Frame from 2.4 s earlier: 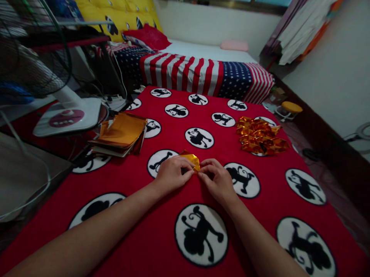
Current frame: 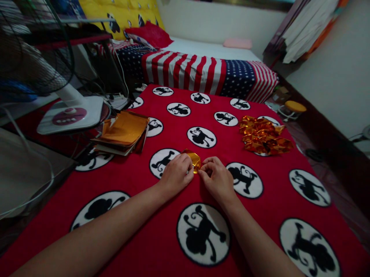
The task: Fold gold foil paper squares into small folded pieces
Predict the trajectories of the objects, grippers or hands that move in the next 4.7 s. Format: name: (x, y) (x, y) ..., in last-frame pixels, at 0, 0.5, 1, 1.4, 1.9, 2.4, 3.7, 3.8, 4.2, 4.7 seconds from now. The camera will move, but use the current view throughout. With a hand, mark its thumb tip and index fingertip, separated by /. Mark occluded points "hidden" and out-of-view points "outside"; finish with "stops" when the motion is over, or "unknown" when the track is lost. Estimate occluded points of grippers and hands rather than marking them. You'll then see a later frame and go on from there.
left hand: (190, 168)/(191, 170) (191, 168)/(191, 170) (192, 169)/(197, 166) (195, 166)/(197, 165) (195, 167)/(196, 167) (193, 166)/(194, 148) (190, 165)/(187, 144) (190, 165)/(187, 144) (195, 168)/(192, 146) (183, 149)/(187, 156)
right hand: (201, 170)/(202, 174) (201, 170)/(202, 167) (201, 170)/(198, 165) (201, 170)/(198, 165) (206, 167)/(204, 167) (202, 169)/(203, 172) (199, 166)/(197, 168) (201, 164)/(197, 165) (197, 165)/(198, 172) (204, 161)/(205, 168)

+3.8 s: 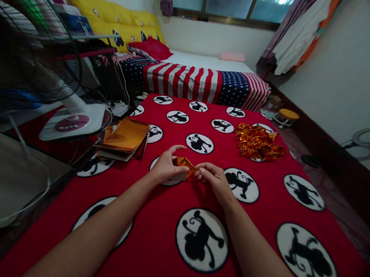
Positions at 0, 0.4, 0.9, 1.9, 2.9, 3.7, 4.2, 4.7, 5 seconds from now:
left hand: (189, 170)/(185, 150) (193, 173)/(191, 152) (182, 155)/(186, 162) (183, 167)/(185, 164) (184, 170)/(183, 169) (179, 179)/(186, 176) (181, 181)/(185, 176) (183, 170)/(186, 170) (184, 166)/(185, 169)
right hand: (199, 169)/(195, 170) (195, 170)/(196, 177) (202, 167)/(203, 173) (201, 167)/(203, 175) (198, 173)/(202, 174) (200, 181)/(194, 177) (199, 177)/(194, 174) (200, 172)/(199, 172) (201, 170)/(200, 172)

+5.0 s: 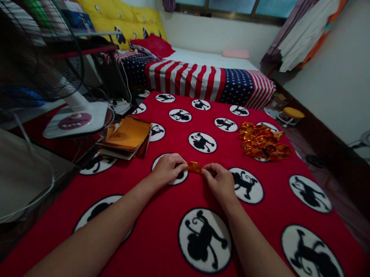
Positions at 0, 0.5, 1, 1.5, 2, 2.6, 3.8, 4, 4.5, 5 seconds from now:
left hand: (187, 166)/(187, 168) (187, 167)/(188, 167) (186, 169)/(187, 168) (187, 165)/(187, 167) (187, 163)/(186, 164) (187, 164)/(185, 165) (187, 164)/(185, 165) (186, 164)/(184, 166) (186, 162)/(184, 165) (186, 160)/(182, 162)
right hand: (204, 170)/(203, 172) (202, 172)/(203, 173) (200, 175)/(202, 172) (202, 171)/(201, 174) (202, 168)/(201, 171) (202, 166)/(202, 169) (201, 166)/(202, 167) (201, 166)/(202, 168) (202, 165)/(202, 167) (201, 163)/(198, 163)

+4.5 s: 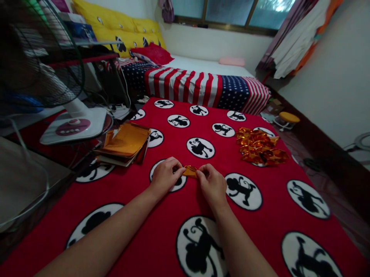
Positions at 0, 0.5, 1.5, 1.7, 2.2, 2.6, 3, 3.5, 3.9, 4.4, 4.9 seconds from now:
left hand: (184, 168)/(182, 171) (184, 166)/(180, 168) (186, 164)/(185, 164) (186, 164)/(185, 164) (186, 165)/(186, 164) (186, 167)/(186, 167) (188, 170)/(188, 171) (190, 172)/(189, 171) (188, 171)/(181, 170) (188, 172)/(185, 168) (187, 169)/(182, 166)

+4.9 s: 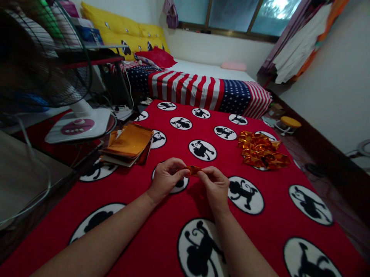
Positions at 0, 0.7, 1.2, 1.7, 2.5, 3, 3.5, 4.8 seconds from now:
left hand: (190, 171)/(185, 168) (189, 171)/(187, 169) (190, 172)/(186, 166) (188, 169)/(186, 166) (191, 171)/(192, 169) (192, 173)/(193, 170) (192, 174)/(193, 171) (191, 171)/(190, 172)

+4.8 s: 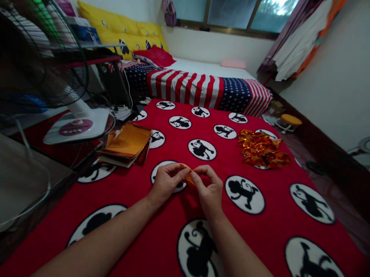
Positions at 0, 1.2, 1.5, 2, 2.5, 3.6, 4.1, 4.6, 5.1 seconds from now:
gold foil paper piece: (188, 175) (192, 189) (190, 179) (188, 167) (189, 170) (182, 169) (183, 171) (191, 172) (191, 172)
left hand: (190, 171)/(189, 172) (192, 180)/(190, 180) (190, 175)/(186, 177) (182, 163)/(182, 168) (189, 170)/(187, 168) (185, 168)/(184, 169) (185, 169)/(185, 170) (189, 175)/(187, 173) (186, 172)/(186, 174)
right hand: (194, 173)/(195, 174) (193, 179)/(194, 183) (195, 174)/(195, 175) (196, 171)/(196, 174) (198, 169)/(197, 177) (194, 175)/(194, 177) (195, 175)/(194, 180) (199, 173)/(200, 178) (197, 174)/(197, 170)

